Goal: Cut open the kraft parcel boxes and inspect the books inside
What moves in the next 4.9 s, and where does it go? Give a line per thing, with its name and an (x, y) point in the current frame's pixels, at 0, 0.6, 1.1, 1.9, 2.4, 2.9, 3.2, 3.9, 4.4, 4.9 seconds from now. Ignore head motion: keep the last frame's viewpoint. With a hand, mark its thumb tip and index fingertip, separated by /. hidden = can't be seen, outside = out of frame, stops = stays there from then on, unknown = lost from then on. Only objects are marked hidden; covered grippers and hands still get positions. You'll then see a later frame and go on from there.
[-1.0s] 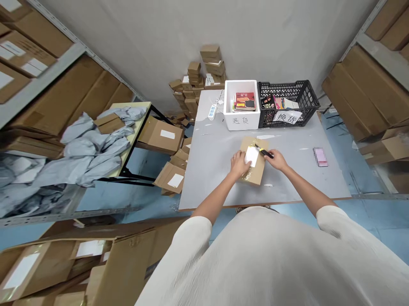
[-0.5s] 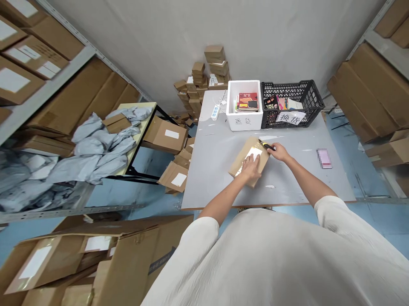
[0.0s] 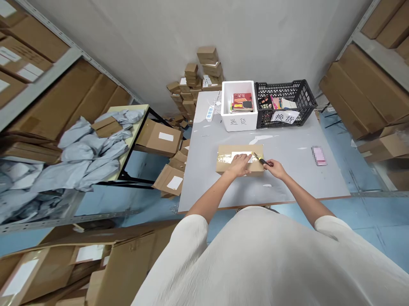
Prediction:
small kraft parcel box: (240, 158) (241, 158) (240, 159) (240, 159) (241, 159) (241, 159) (241, 159) (243, 161) (247, 167) (247, 168)
black and yellow utility knife: (263, 162) (273, 156) (270, 156) (277, 159) (271, 161) (272, 160) (274, 158) (267, 156) (271, 154) (274, 152)
left hand: (249, 172)/(252, 155) (253, 173)/(255, 157) (253, 175)/(255, 160) (253, 160)/(253, 149) (252, 159)/(252, 146) (251, 156)/(250, 147) (251, 156)/(251, 148) (234, 171)/(227, 156) (232, 170)/(226, 158) (231, 169)/(227, 156)
right hand: (264, 165)/(265, 165) (275, 159)/(275, 159) (274, 156)/(272, 156) (275, 159)/(277, 160) (274, 164)/(270, 159) (273, 163)/(270, 157) (276, 161)/(273, 155) (267, 161)/(267, 157) (270, 158)/(271, 156) (272, 153)/(274, 154)

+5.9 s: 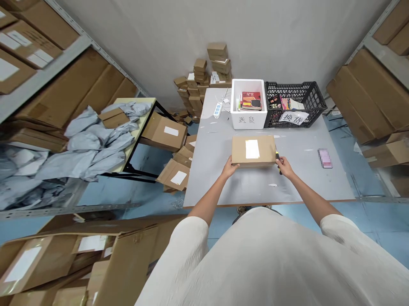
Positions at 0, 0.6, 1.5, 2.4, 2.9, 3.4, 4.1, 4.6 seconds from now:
small kraft parcel box: (254, 151) (256, 160) stops
black and yellow utility knife: (278, 159) (285, 152) (269, 150) (247, 154) (247, 153) (261, 153) (283, 150) (293, 151)
right hand: (275, 158)/(277, 159) (283, 154)/(284, 155) (271, 152)/(269, 154) (250, 153)/(251, 154) (249, 154)/(251, 154) (262, 152)/(264, 154) (285, 151)/(284, 152) (299, 151)/(295, 152)

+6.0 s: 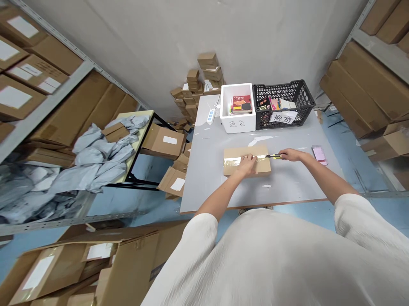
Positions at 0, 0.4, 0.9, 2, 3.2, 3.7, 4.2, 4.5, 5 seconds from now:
black and yellow utility knife: (276, 156) (276, 157) (283, 161) (277, 158) (268, 147) (260, 152) (260, 157) (254, 164) (255, 143)
left hand: (255, 174)/(257, 160) (255, 173)/(257, 160) (257, 170)/(257, 155) (255, 157)/(256, 147) (257, 168)/(254, 154) (248, 173)/(249, 162) (235, 163)/(237, 154) (234, 160)/(237, 154) (257, 173)/(253, 156)
right hand: (279, 158)/(280, 160) (279, 159)/(280, 162) (281, 161)/(283, 165) (281, 161)/(277, 156) (270, 151)/(268, 146) (263, 155)/(262, 152) (264, 161)/(264, 158) (257, 168)/(257, 165) (256, 146)/(257, 145)

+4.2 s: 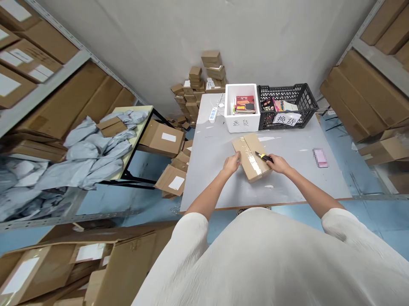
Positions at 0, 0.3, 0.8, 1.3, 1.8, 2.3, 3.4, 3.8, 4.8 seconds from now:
small kraft parcel box: (252, 156) (249, 159) (247, 159) (239, 156) (234, 158) stops
black and yellow utility knife: (264, 157) (258, 164) (259, 143) (261, 152) (265, 156) (266, 156) (267, 160) stops
left hand: (239, 162)/(240, 153) (238, 160)/(241, 153) (260, 173)/(256, 155) (250, 168)/(247, 152) (251, 174)/(251, 159) (250, 174)/(251, 159) (248, 154)/(248, 147) (248, 157)/(252, 147) (248, 156)/(248, 149)
right hand: (268, 161)/(267, 158) (261, 167)/(260, 164) (260, 146)/(260, 145) (261, 156)/(261, 155) (267, 157)/(267, 159) (267, 156)/(266, 157) (269, 160)/(268, 162) (269, 164)/(265, 160) (268, 165)/(265, 158)

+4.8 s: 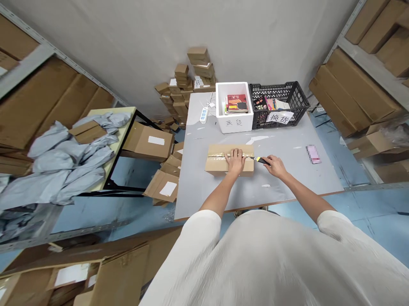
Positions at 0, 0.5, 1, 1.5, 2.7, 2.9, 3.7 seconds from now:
small kraft parcel box: (230, 159) (230, 159) (229, 159) (230, 159) (240, 160) stops
black and yellow utility knife: (261, 160) (262, 161) (261, 160) (273, 155) (278, 166) stops
left hand: (244, 157)/(243, 150) (243, 158)/(238, 147) (243, 157)/(238, 148) (242, 160)/(240, 148) (251, 160)/(247, 150) (238, 162)/(238, 152) (229, 166)/(215, 153)
right hand: (264, 164)/(261, 158) (265, 164)/(261, 159) (264, 164)/(261, 159) (275, 161)/(274, 155) (259, 155)/(259, 147) (258, 159)/(258, 148) (259, 145)/(258, 140)

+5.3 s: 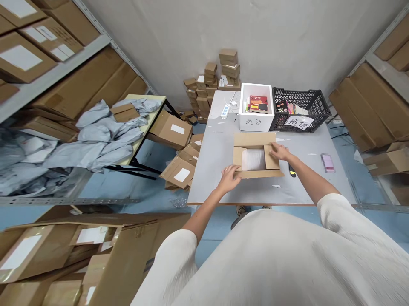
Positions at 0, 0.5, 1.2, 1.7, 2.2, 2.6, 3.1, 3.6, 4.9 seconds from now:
white foam-wrapped packet: (253, 160) (253, 160) (253, 160) (253, 160) (253, 160) (253, 160) (253, 160) (253, 160) (257, 147)
left hand: (239, 177)/(242, 168) (241, 185)/(242, 167) (238, 171)/(236, 160) (237, 168)/(243, 167) (243, 163)/(246, 163) (223, 163)/(228, 158) (233, 154)/(236, 143) (235, 155)/(236, 143) (239, 152)/(239, 146)
right hand: (268, 151)/(269, 143) (264, 157)/(268, 143) (291, 155)/(290, 153) (288, 157)/(283, 156) (288, 157)/(283, 156) (288, 156)/(283, 155) (287, 155)/(284, 155) (264, 150)/(263, 151) (271, 140)/(273, 142)

